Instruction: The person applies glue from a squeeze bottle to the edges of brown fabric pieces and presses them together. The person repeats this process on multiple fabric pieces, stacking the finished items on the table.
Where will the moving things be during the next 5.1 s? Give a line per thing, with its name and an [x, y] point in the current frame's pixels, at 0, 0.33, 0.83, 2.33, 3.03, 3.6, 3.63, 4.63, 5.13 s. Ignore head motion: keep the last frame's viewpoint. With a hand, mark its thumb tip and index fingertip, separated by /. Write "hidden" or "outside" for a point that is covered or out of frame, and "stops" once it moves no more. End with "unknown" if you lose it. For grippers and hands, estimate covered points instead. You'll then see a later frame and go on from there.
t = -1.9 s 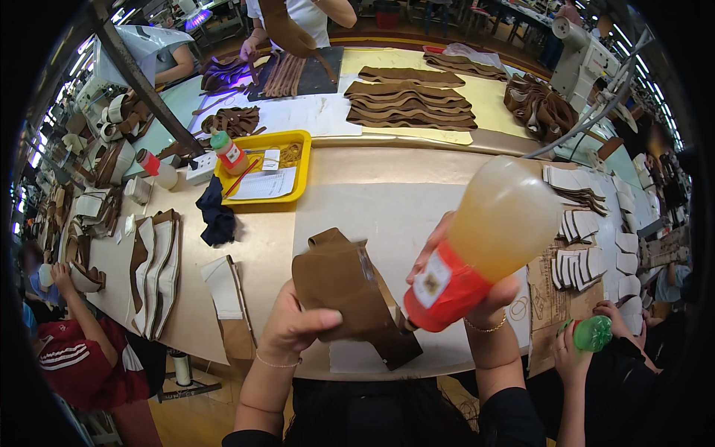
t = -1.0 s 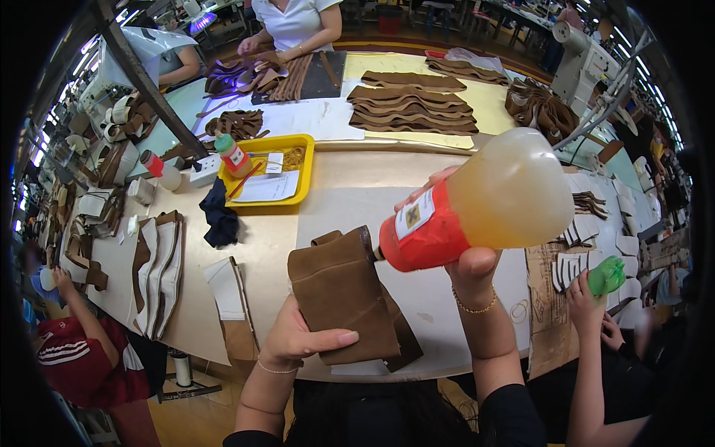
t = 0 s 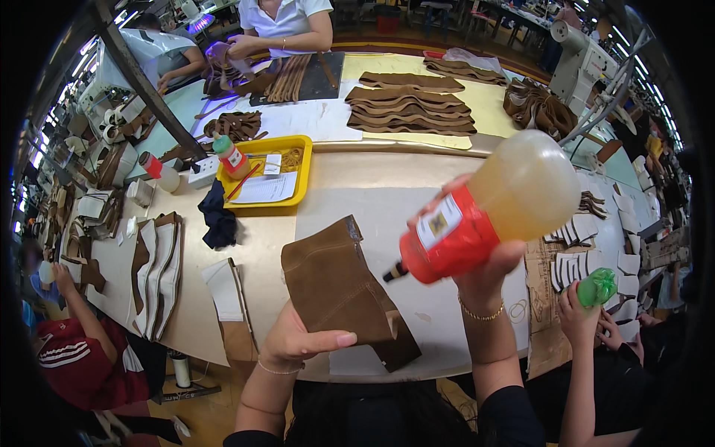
glue squeeze bottle with red tape: [492, 210] [460, 182] [454, 205] [478, 198] [468, 267] [502, 194] [497, 189] [545, 209] [560, 214]
brown fabric piece: [337, 285] [334, 293] [332, 290] [340, 295] [328, 286] [341, 293] [340, 293] [356, 254] [386, 213]
left hand: [350, 340]/[352, 269] [345, 346]/[347, 271] [345, 342]/[349, 269] [368, 342]/[364, 284] [360, 333]/[355, 279] [373, 338]/[358, 275] [372, 340]/[358, 274] [335, 264]/[336, 215] [341, 157]/[341, 158]
right hand: [528, 254]/[450, 183] [470, 223]/[436, 150] [453, 251]/[420, 179] [459, 265]/[443, 168] [479, 331]/[423, 240] [550, 247]/[466, 159] [537, 246]/[460, 156] [579, 212]/[513, 186] [590, 222]/[546, 193]

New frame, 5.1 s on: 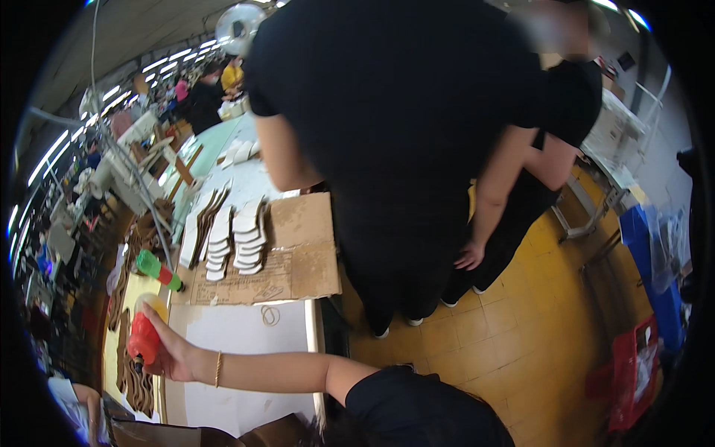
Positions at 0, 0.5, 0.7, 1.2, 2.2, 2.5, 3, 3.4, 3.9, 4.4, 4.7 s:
glue squeeze bottle with red tape: [146, 332] [159, 361] [156, 368] [154, 351] [164, 351] [165, 350] [162, 358] stops
brown fabric piece: [168, 436] outside outside [156, 445] [182, 431] [181, 433] [182, 439] [182, 441] [181, 439] [188, 439] [189, 441]
right hand: [148, 304]/[138, 340] [155, 335]/[152, 375] [152, 341]/[151, 383] [152, 324]/[149, 362] [163, 327]/[160, 359] [163, 327]/[161, 359] [160, 333]/[158, 362] [162, 331]/[160, 362] [162, 328]/[163, 363] [165, 331]/[165, 365] [164, 333]/[165, 367]

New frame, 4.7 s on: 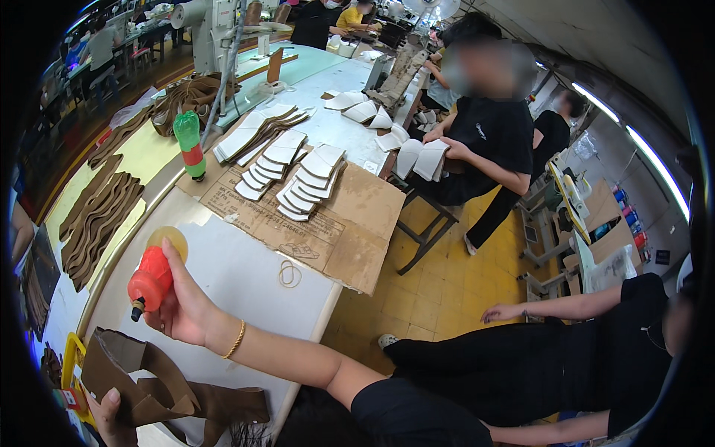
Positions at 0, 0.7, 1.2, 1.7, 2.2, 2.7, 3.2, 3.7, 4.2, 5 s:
glue squeeze bottle with red tape: [156, 270] [157, 273] [124, 284] [123, 302] [127, 326] [119, 317] [111, 310] [129, 341] [147, 264] [148, 319]
brown fabric piece: [132, 378] [138, 391] [144, 409] [143, 413] [139, 414] [139, 412] [138, 412] [137, 409] [141, 412] [129, 413]
left hand: [108, 390]/[97, 352] [136, 411]/[120, 372] [178, 432]/[143, 383] [175, 434]/[146, 392] [171, 433]/[145, 395] [170, 430]/[143, 393] [168, 430]/[142, 392] [163, 427]/[140, 391] [169, 432]/[140, 390] unknown
right hand: [173, 236]/[146, 276] [169, 238]/[146, 266] [130, 322]/[117, 257] [133, 353]/[116, 283] [139, 379]/[122, 310] [131, 380]/[115, 303] [120, 370]/[115, 300] [151, 404]/[129, 338] [165, 233]/[133, 270] [142, 292]/[137, 323]

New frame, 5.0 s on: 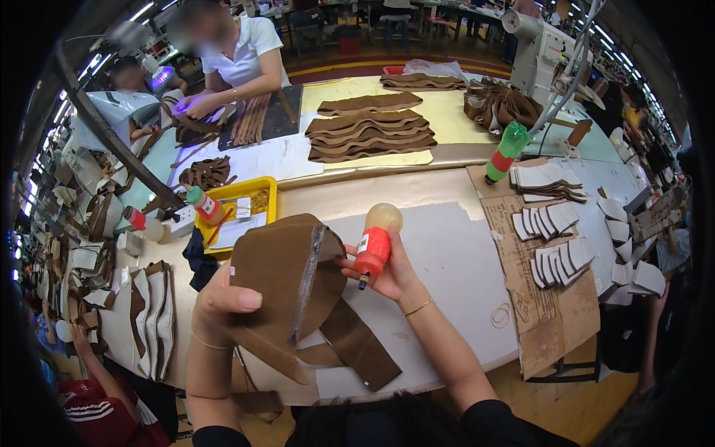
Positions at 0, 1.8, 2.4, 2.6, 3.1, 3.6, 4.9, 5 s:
glue squeeze bottle with red tape: [377, 242] [475, 248] [453, 256] [460, 249] [430, 236] [410, 251] [458, 250] [453, 238]
brown fabric piece: [285, 285] [340, 227] stops
brown fabric piece: [357, 341] [357, 341] [340, 319] [343, 316] [326, 316] [332, 318] [332, 330] [329, 317]
left hand: [248, 297]/[279, 246] [290, 303]/[290, 311] [315, 281]/[309, 280] [305, 283]/[320, 274] [337, 339]/[331, 294] [345, 346]/[339, 298] [316, 321]/[323, 291] [333, 337]/[331, 294]
right hand: [398, 224]/[358, 233] [503, 242]/[463, 245] [483, 248]/[443, 249] [491, 243]/[446, 245] [460, 268]/[412, 207] [403, 315]/[392, 222] [512, 265]/[422, 244] [507, 254]/[425, 222]

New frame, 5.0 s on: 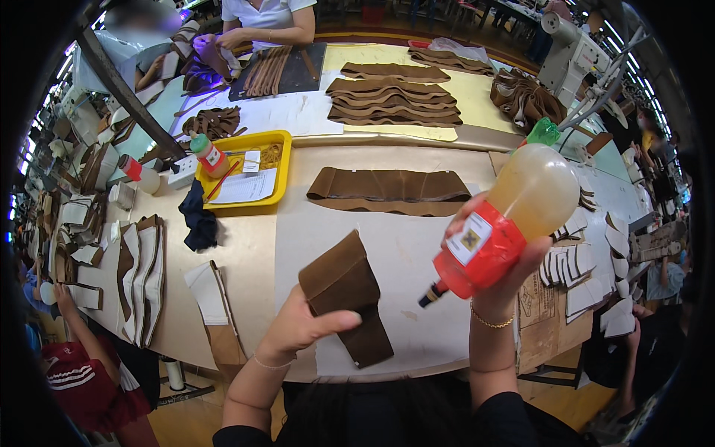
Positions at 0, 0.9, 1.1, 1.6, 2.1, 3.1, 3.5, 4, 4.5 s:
glue squeeze bottle with red tape: [506, 221] [459, 215] [460, 228] [464, 225] [504, 223] [457, 231] [459, 233] [514, 238] [400, 264]
brown fabric piece: [344, 291] [344, 297] [344, 298] [345, 297] [335, 282] [335, 288] [334, 288] [333, 283] [319, 268]
right hand: [561, 248]/[474, 200] [459, 286]/[426, 185] [463, 295]/[429, 193] [461, 288]/[432, 194] [552, 258]/[471, 195] [448, 296]/[428, 201] [447, 298]/[428, 206] [563, 260]/[479, 219] [429, 241]/[376, 257]

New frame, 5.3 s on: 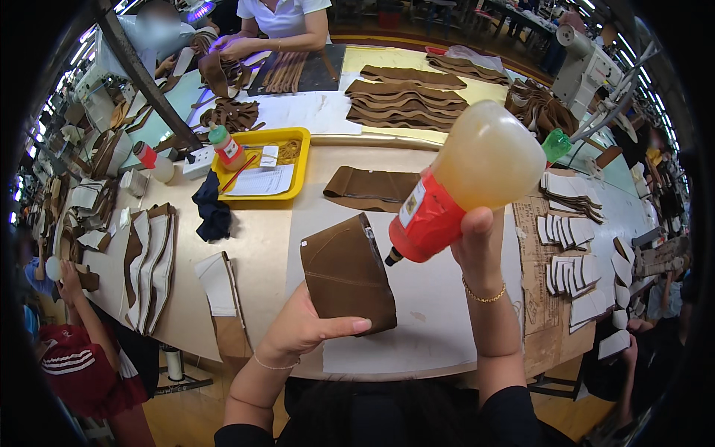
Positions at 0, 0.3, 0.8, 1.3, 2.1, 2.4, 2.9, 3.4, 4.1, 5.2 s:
glue squeeze bottle with red tape: [465, 184] [432, 164] [433, 215] [491, 187] [442, 171] [451, 202] [484, 223] [449, 154] [447, 204] [450, 165]
brown fabric piece: [347, 276] [349, 279] [338, 270] [335, 280] [340, 290] [340, 289] [335, 278] [345, 296] stops
left hand: [368, 323]/[365, 271] [372, 330]/[369, 279] [364, 322]/[362, 269] [322, 324]/[339, 259] [355, 342]/[360, 280] [356, 338]/[362, 277] [350, 332]/[353, 271] [368, 357]/[370, 297] [372, 353]/[373, 292] [371, 348]/[368, 283]
right hand: [479, 221]/[438, 162] [436, 192]/[410, 152] [444, 249]/[410, 190] [552, 176]/[452, 178] [461, 194]/[415, 152] [475, 241]/[419, 173] [544, 230]/[439, 219] [479, 152]/[425, 134] [465, 242]/[418, 180] [469, 177]/[425, 150]

